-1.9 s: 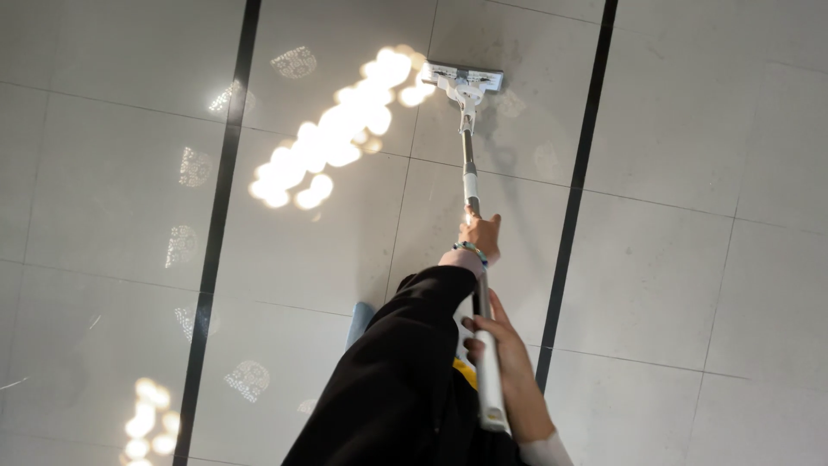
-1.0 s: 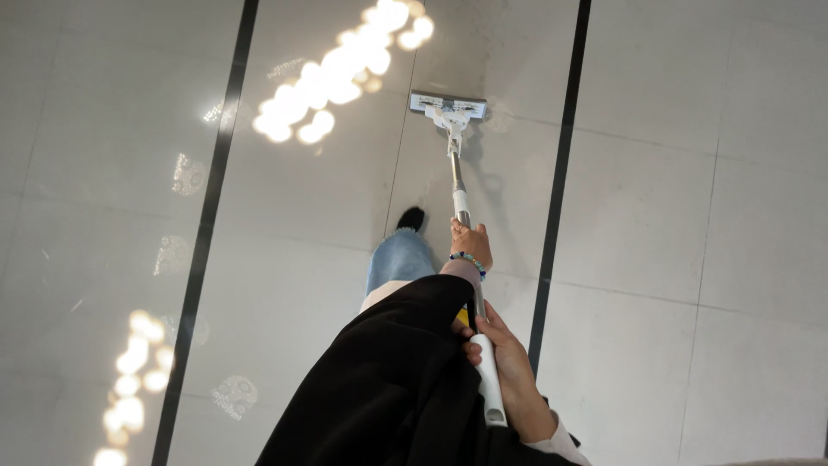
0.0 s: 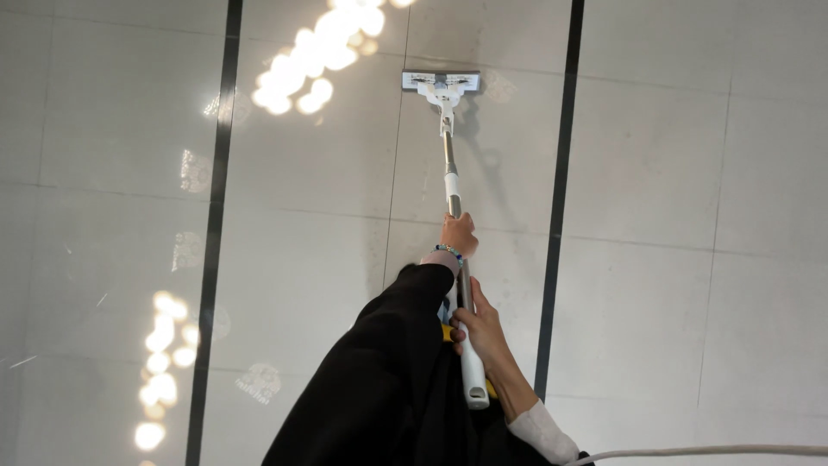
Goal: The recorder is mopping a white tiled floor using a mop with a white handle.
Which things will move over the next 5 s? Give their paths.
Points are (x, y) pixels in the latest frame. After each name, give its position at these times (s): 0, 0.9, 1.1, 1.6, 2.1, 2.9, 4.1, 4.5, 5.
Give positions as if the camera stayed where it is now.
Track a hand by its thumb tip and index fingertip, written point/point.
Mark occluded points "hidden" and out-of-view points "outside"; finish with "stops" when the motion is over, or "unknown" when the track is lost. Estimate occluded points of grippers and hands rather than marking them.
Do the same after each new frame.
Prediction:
flat mop with white and metal handle: (452, 185) (453, 179) (453, 184) (447, 185) (448, 180) (458, 157) (460, 190) (458, 188) (469, 177)
left hand: (468, 239)/(469, 229) (473, 238)/(470, 221) (473, 246)/(469, 230) (472, 246)/(470, 230) (464, 241)/(469, 226) (467, 220)/(472, 208) (484, 252)/(483, 239) (483, 250)/(488, 246) (482, 237)/(486, 227)
right hand: (458, 318)/(474, 277) (467, 305)/(479, 264) (462, 313)/(477, 273) (462, 309)/(480, 281) (447, 310)/(467, 273) (449, 280)/(468, 252) (469, 309)/(483, 285) (465, 315)/(479, 286) (458, 303)/(474, 275)

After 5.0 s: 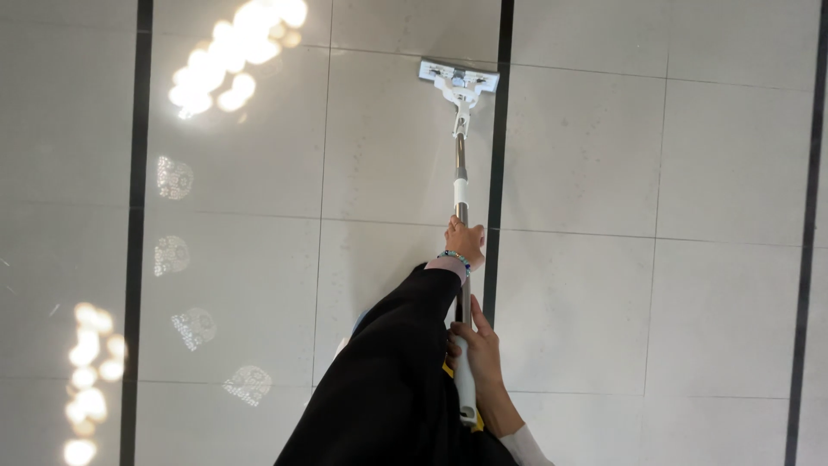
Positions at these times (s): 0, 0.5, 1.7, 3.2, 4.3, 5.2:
flat mop with white and metal handle: (461, 192) (465, 184) (457, 198) (438, 179) (424, 185) (399, 143)
left hand: (475, 251)/(478, 240) (482, 249)/(482, 239) (484, 255)/(472, 240) (462, 248)/(463, 230) (459, 248)/(457, 236) (418, 199)/(408, 171)
right hand: (456, 325)/(471, 293) (471, 309)/(478, 290) (484, 312)/(487, 297) (446, 302)/(455, 280) (455, 305)/(464, 288) (394, 255)/(408, 224)

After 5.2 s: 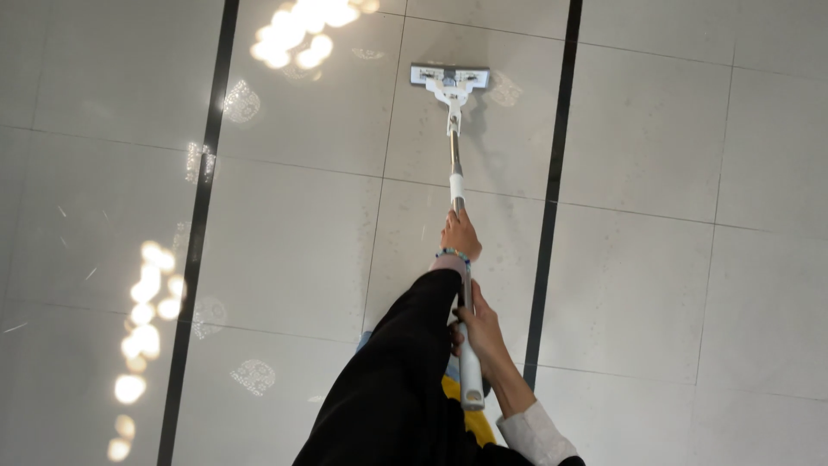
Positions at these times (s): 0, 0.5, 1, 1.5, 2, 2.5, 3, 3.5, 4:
flat mop with white and metal handle: (457, 186) (452, 159) (450, 194) (448, 221) (466, 220) (471, 222) (470, 228) (478, 219) (481, 215)
left hand: (469, 239)/(459, 210) (460, 211)/(448, 178) (461, 254)/(451, 217) (466, 271)/(465, 253) (493, 275)/(501, 268) (497, 284)/(503, 278) (493, 288)/(502, 283) (495, 282)/(503, 280) (499, 280)/(504, 275)
right hand: (459, 314)/(470, 277) (454, 255)/(458, 242) (460, 312)/(466, 294) (475, 344)/(475, 322) (487, 356)/(497, 320) (489, 360)/(500, 327) (482, 363)/(494, 330) (478, 357)/(493, 326) (488, 358)/(499, 327)

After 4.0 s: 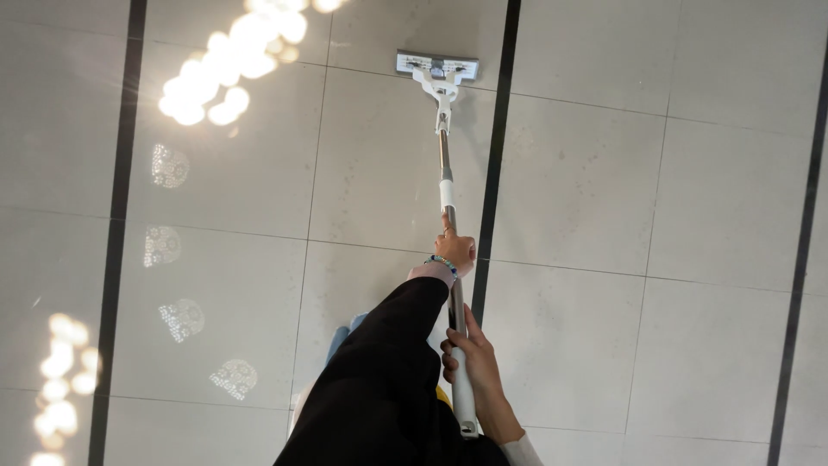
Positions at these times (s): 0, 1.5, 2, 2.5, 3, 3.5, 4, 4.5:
flat mop with white and metal handle: (448, 194) (432, 214) (418, 212) (426, 191) (427, 178) (426, 190) (430, 203) (429, 204)
left hand: (467, 261)/(472, 256) (468, 273)/(469, 264) (458, 270)/(464, 262) (449, 249)/(454, 239) (438, 239)/(446, 226) (444, 245)/(445, 241) (446, 254)/(440, 241) (454, 250)/(451, 241)
right hand: (450, 335)/(463, 306) (454, 334)/(453, 307) (452, 345)/(461, 308) (430, 325)/(445, 289) (418, 297)/(433, 276) (420, 308)/(431, 283) (433, 307)/(438, 288) (439, 320)/(449, 293)

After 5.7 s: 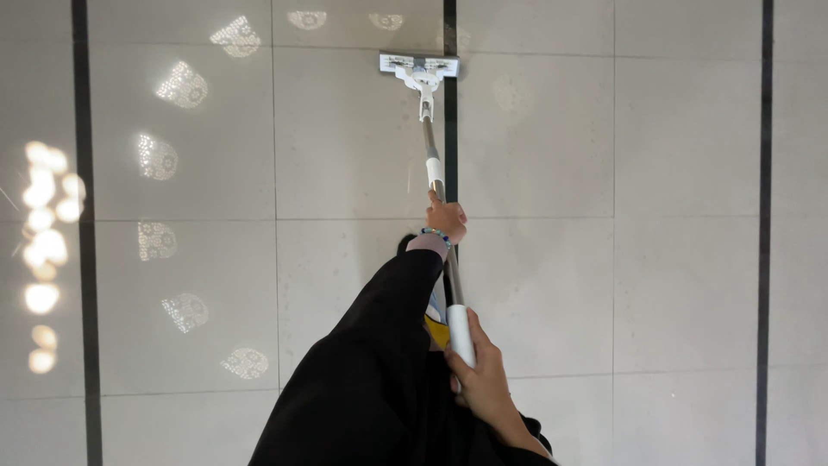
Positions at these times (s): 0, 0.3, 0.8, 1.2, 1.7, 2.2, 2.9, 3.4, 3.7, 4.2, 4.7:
flat mop with white and metal handle: (435, 171) (435, 170) (432, 175) (450, 174) (450, 200) (444, 206) (433, 177) (438, 164) (451, 181) (427, 169) (436, 158)
left hand: (456, 228)/(462, 220) (453, 227)/(457, 216) (461, 229)/(458, 227) (477, 238)/(476, 230) (486, 261)/(484, 251) (487, 257)/(485, 245) (472, 248)/(460, 230) (457, 241)/(448, 225) (477, 271)/(468, 258) (489, 274)/(481, 260) (487, 253)/(488, 236)
right hand: (449, 354)/(467, 306) (446, 349)/(466, 306) (470, 356)/(485, 315) (479, 360)/(496, 313) (505, 389)/(514, 341) (520, 399)/(523, 342) (463, 336)/(474, 290) (458, 325)/(472, 286) (477, 356)/(491, 307) (495, 345)/(502, 292) (482, 327)/(493, 283)

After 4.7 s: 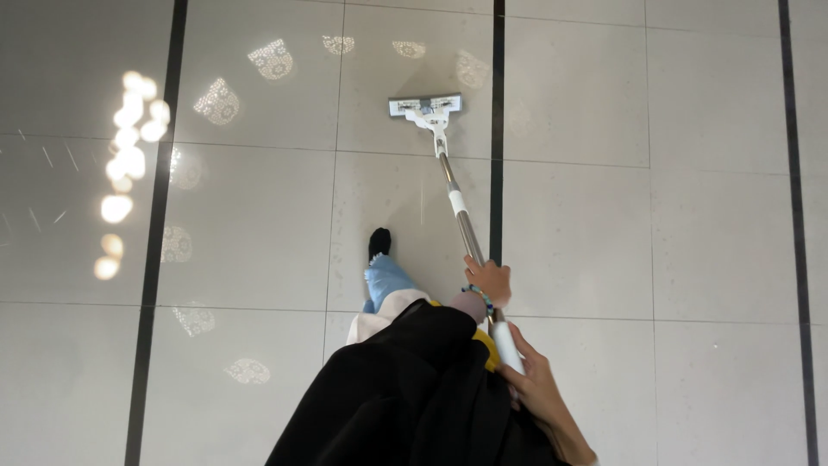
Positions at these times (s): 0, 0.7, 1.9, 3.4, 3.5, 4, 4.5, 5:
flat mop with white and metal handle: (457, 202) (455, 173) (455, 215) (453, 206) (454, 202) (449, 180) (451, 201) (459, 239)
left hand: (500, 293)/(502, 276) (486, 249)/(489, 237) (490, 293)/(493, 267) (478, 296)/(484, 272) (479, 289)/(483, 264) (478, 250)/(476, 234) (488, 276)/(486, 266) (512, 320)/(511, 312)
right hand: (499, 366)/(508, 323) (480, 321)/(492, 280) (491, 381)/(501, 338) (473, 378)/(485, 333) (473, 373)/(485, 326) (479, 326)/(484, 287) (500, 364)/(506, 321) (531, 412)/(538, 373)

